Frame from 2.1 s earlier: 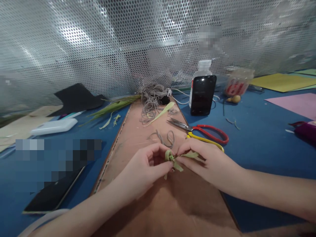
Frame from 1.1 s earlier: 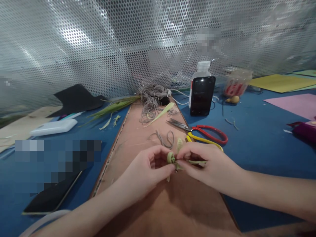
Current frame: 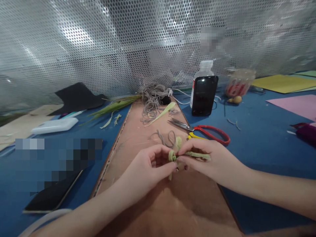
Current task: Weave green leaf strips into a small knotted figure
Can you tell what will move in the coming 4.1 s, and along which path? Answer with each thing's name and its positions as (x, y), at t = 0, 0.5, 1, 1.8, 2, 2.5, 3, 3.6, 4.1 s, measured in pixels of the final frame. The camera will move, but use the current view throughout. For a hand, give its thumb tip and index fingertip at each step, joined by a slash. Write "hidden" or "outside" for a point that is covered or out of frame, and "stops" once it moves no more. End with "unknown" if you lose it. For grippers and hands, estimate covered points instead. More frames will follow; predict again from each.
left hand: (179, 165)/(179, 160) (177, 161)/(175, 153) (178, 162)/(177, 140) (177, 167)/(179, 157) (177, 165)/(179, 158) (177, 163)/(178, 158) (175, 161)/(178, 159) (173, 164)/(177, 156) (176, 165)/(176, 160)
right hand: (180, 157)/(178, 158) (184, 157)/(176, 159) (186, 158)/(177, 160) (180, 159)/(179, 162) (182, 155)/(185, 159) (178, 153)/(181, 153) (180, 157)/(186, 157) (178, 157)/(182, 158) (177, 159)/(177, 152)

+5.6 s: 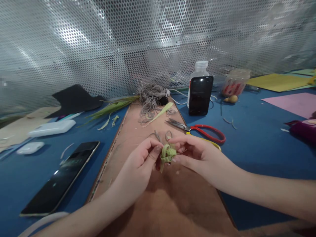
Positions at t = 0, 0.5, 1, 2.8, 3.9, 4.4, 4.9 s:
knotted green leaf strips: (168, 154) (166, 156) (167, 153) (165, 148) (168, 151) (172, 158) (175, 156)
left hand: (162, 146)/(164, 157) (161, 143)/(163, 152) (155, 143)/(159, 148) (141, 135)/(145, 140) (164, 149)/(167, 146) (171, 162)/(168, 151) (174, 165)/(171, 149)
right hand: (174, 158)/(169, 142) (174, 161)/(163, 144) (182, 158)/(167, 134) (180, 164)/(173, 125) (181, 160)/(165, 130) (172, 165)/(169, 156) (174, 161)/(176, 158)

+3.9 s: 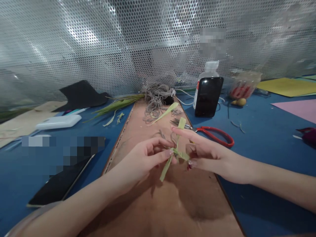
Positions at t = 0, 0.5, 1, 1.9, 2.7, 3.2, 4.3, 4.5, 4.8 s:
knotted green leaf strips: (176, 152) (180, 159) (183, 157) (184, 157) (182, 150) (183, 149) (181, 152) (183, 154) (184, 155)
left hand: (172, 150)/(175, 147) (179, 164)/(176, 152) (182, 167)/(179, 150) (181, 174)/(191, 143) (181, 164)/(175, 131) (173, 158)/(171, 131) (177, 162)/(179, 135) (179, 162)/(179, 137) (177, 160)/(178, 138)
right hand: (189, 161)/(174, 130) (180, 167)/(177, 157) (182, 163)/(185, 160) (185, 163)/(184, 167) (189, 153)/(181, 144) (192, 147)/(190, 134) (189, 153)/(187, 161) (190, 155)/(189, 166) (189, 156)/(191, 169)

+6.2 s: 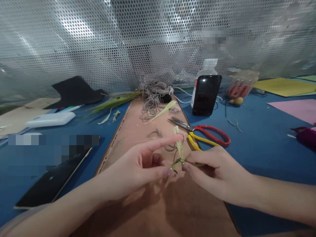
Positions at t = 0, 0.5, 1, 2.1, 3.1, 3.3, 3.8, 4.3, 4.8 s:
knotted green leaf strips: (180, 160) (175, 160) (177, 163) (177, 162) (176, 160) (173, 161) (172, 164) (176, 157) (176, 156)
left hand: (174, 170)/(177, 135) (168, 172)/(176, 136) (169, 180)/(178, 142) (170, 173)/(176, 138) (168, 172)/(176, 136) (162, 172)/(179, 141) (163, 171)/(179, 143) (175, 163)/(175, 164) (167, 159)/(170, 167)
right hand: (187, 167)/(198, 181) (183, 162)/(176, 161) (188, 166)/(183, 172) (180, 165)/(178, 172) (179, 165)/(177, 172) (180, 160)/(174, 163) (174, 162)/(175, 166) (176, 152)/(180, 158) (179, 149)/(183, 158)

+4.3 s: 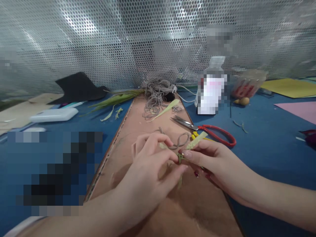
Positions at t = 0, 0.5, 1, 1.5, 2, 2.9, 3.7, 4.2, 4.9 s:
knotted green leaf strips: (181, 157) (181, 156) (180, 154) (183, 160) (183, 159) (182, 161) (183, 165) (188, 168) (181, 172)
left hand: (180, 163)/(179, 164) (171, 159)/(174, 167) (172, 157)/(178, 162) (172, 164)/(179, 164) (166, 161)/(178, 162) (168, 159)/(179, 148) (171, 152)/(175, 151) (175, 158)/(180, 157) (180, 161)/(185, 151)
right hand: (181, 152)/(184, 158) (184, 149)/(188, 158) (190, 148)/(187, 133) (186, 162)/(180, 161) (191, 162)/(187, 164) (195, 167)/(181, 156) (191, 170)/(188, 172) (196, 177)/(191, 172) (200, 176)/(187, 179)

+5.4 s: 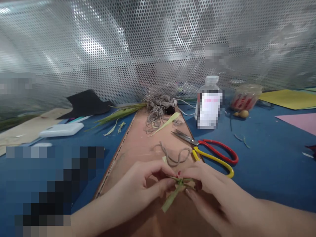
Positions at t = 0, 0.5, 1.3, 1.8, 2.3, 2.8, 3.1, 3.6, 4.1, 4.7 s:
knotted green leaf strips: (180, 184) (177, 188) (176, 183) (177, 188) (181, 196) (181, 193) (181, 193) (180, 193) (180, 183) (179, 180)
left hand: (176, 179)/(179, 185) (170, 188)/(175, 194) (172, 174)/(171, 185) (173, 178)/(172, 189) (163, 204)/(174, 198) unknown
right hand: (193, 190)/(179, 185) (192, 191)/(188, 203) (190, 188)/(179, 192) (188, 193)/(184, 198) (189, 196)/(183, 200) (191, 196)/(187, 204) (187, 197)/(184, 195) (190, 195)/(196, 208) (191, 188)/(185, 188) (188, 181)/(184, 188)

